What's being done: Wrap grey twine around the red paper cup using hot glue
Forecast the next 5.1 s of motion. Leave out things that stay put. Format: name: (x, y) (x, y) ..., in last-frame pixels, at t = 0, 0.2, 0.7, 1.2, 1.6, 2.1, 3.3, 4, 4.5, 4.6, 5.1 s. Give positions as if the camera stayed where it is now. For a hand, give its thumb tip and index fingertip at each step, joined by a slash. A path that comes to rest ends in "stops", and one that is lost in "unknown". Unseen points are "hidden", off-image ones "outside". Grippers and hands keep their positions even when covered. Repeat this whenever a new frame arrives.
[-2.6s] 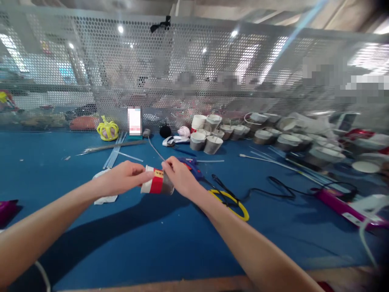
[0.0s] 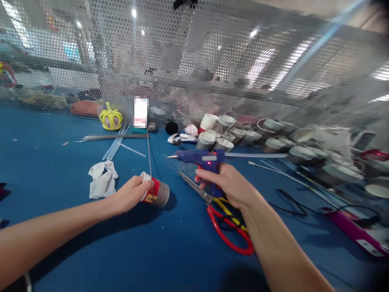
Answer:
red paper cup: (155, 191) (152, 188) (149, 188) (149, 187) (149, 186) (149, 187) (150, 189) stops
blue hot glue gun: (205, 161) (203, 170) (187, 192) (187, 196) (187, 198) (187, 198) (189, 196) (192, 192) (192, 193) (191, 192) (190, 198)
left hand: (153, 182)/(152, 192) (151, 177)/(151, 185) (154, 173)/(154, 178) unknown
right hand: (196, 171)/(197, 173) (192, 182)/(188, 182) (182, 198)/(188, 203) (184, 202)/(190, 210) (185, 201)/(191, 210) (187, 202)/(193, 211) (189, 201)/(194, 209) (189, 197)/(197, 207) (190, 199)/(198, 209) (190, 199)/(196, 208) (190, 203)/(191, 209)

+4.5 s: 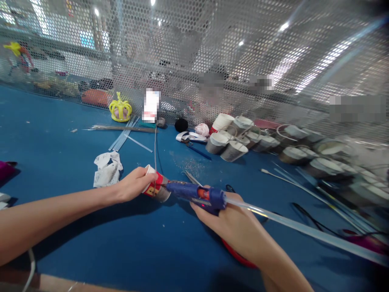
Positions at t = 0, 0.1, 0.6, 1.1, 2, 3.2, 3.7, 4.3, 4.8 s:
blue hot glue gun: (199, 195) (198, 193) (196, 200) (194, 202) (190, 206) (199, 189) (202, 190) stops
left hand: (160, 177)/(166, 187) (159, 177)/(165, 187) (159, 176)/(165, 185) (158, 175)/(164, 184) (158, 174)/(161, 184) (157, 176)/(154, 189) stops
right hand: (196, 201)/(204, 213) (196, 200)/(203, 211) (197, 205)/(196, 211) (196, 206)/(204, 218) (194, 209)/(201, 221) (195, 197)/(207, 210) (195, 198)/(209, 212) stops

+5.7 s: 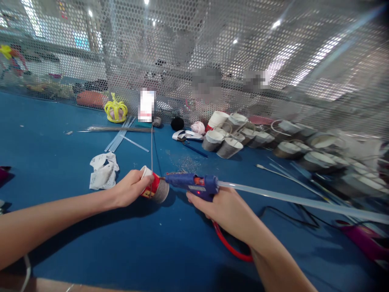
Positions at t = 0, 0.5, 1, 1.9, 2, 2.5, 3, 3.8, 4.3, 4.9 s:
red paper cup: (154, 186) (152, 184) (153, 182) (159, 193) (160, 195) (158, 191) (158, 197) (161, 194) stops
blue hot glue gun: (195, 183) (193, 194) (209, 172) stops
grey twine strand: (152, 148) (152, 148) (152, 148) (153, 149) (153, 149) (169, 145) (169, 149) (162, 151) stops
left hand: (153, 177)/(149, 190) (154, 176)/(159, 189) (152, 171)/(152, 182) (158, 185)/(158, 199) (159, 188)/(157, 201) (159, 184)/(160, 184) (160, 190)/(161, 191) (160, 196)/(165, 201) (158, 199)/(159, 205) (158, 199)/(159, 205)
right hand: (190, 195)/(206, 209) (191, 202)/(200, 216) (198, 185)/(203, 189) unknown

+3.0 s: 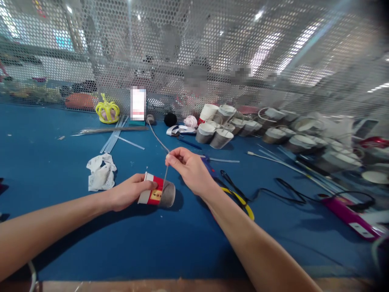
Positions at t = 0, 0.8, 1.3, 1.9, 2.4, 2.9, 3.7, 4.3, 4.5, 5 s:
red paper cup: (157, 191) (159, 189) (160, 189) (159, 189) (158, 192) (157, 194) (149, 174) (152, 180) (154, 183) (153, 185)
grey twine strand: (163, 145) (157, 148) (155, 147) (155, 148) (154, 148) (153, 149) (149, 144) stops
left hand: (158, 184)/(159, 186) (159, 190)/(164, 194) (157, 193)/(158, 199) (157, 193)/(159, 199) (159, 188)/(161, 191) (157, 188)/(158, 188) (147, 162)/(153, 166) (152, 169)/(154, 174) (157, 177)/(155, 183) (156, 177)/(148, 190)
right hand: (167, 156)/(168, 161) (164, 162)/(164, 167) (161, 167)/(161, 171) (160, 170)/(161, 174) (159, 172)/(160, 176) (158, 176)/(160, 180) (154, 185)/(154, 161) (155, 194)/(157, 168) (168, 169)/(156, 170) (180, 158)/(169, 161)

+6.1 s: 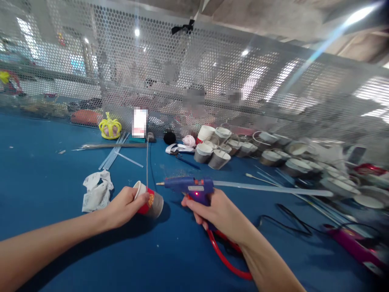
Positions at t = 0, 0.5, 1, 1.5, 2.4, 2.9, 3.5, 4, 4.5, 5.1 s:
blue hot glue gun: (193, 188) (187, 200) (185, 205) (183, 207) (187, 197) (187, 198) (187, 198) (188, 201) (188, 200) (186, 208)
left hand: (149, 194)/(138, 207) (150, 190)/(145, 205) (150, 189)/(149, 205) (149, 189)/(156, 202) (148, 192)/(138, 205) (147, 193)/(137, 206) (147, 192)/(138, 207) (147, 192)/(142, 209) (147, 192)/(145, 208) (148, 192)/(153, 204)
right hand: (187, 199)/(186, 205) (182, 209)/(185, 216) (186, 213)/(185, 216) (183, 215)/(186, 221) (182, 206)/(196, 224) (183, 207)/(196, 223) (183, 209)/(198, 227) (185, 212)/(197, 229) (185, 212)/(197, 228) (185, 216)/(192, 227)

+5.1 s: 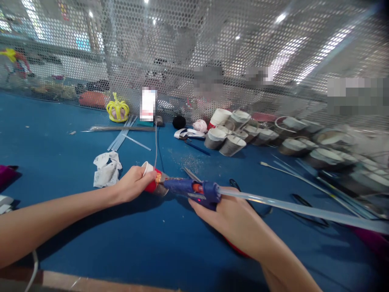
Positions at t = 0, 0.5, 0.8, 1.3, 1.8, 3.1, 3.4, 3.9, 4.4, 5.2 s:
blue hot glue gun: (195, 190) (193, 192) (195, 191) (200, 180) (201, 181) (194, 191) (200, 182) (197, 176) (199, 177) (196, 187)
left hand: (156, 173)/(161, 185) (157, 171)/(162, 184) (156, 174)/(163, 186) (155, 177)/(146, 190) (155, 176)/(144, 188) (157, 173)/(159, 186) (155, 175)/(146, 189) (155, 177)/(144, 188) (155, 177)/(144, 188) (156, 173)/(155, 186)
right hand: (194, 197)/(200, 207) (194, 198)/(199, 209) (194, 198)/(201, 209) (194, 191)/(215, 211) (194, 191)/(216, 213) (193, 198)/(204, 211) (193, 192)/(214, 211) (191, 185)/(201, 200) (191, 188)/(209, 205) (193, 196)/(202, 208)

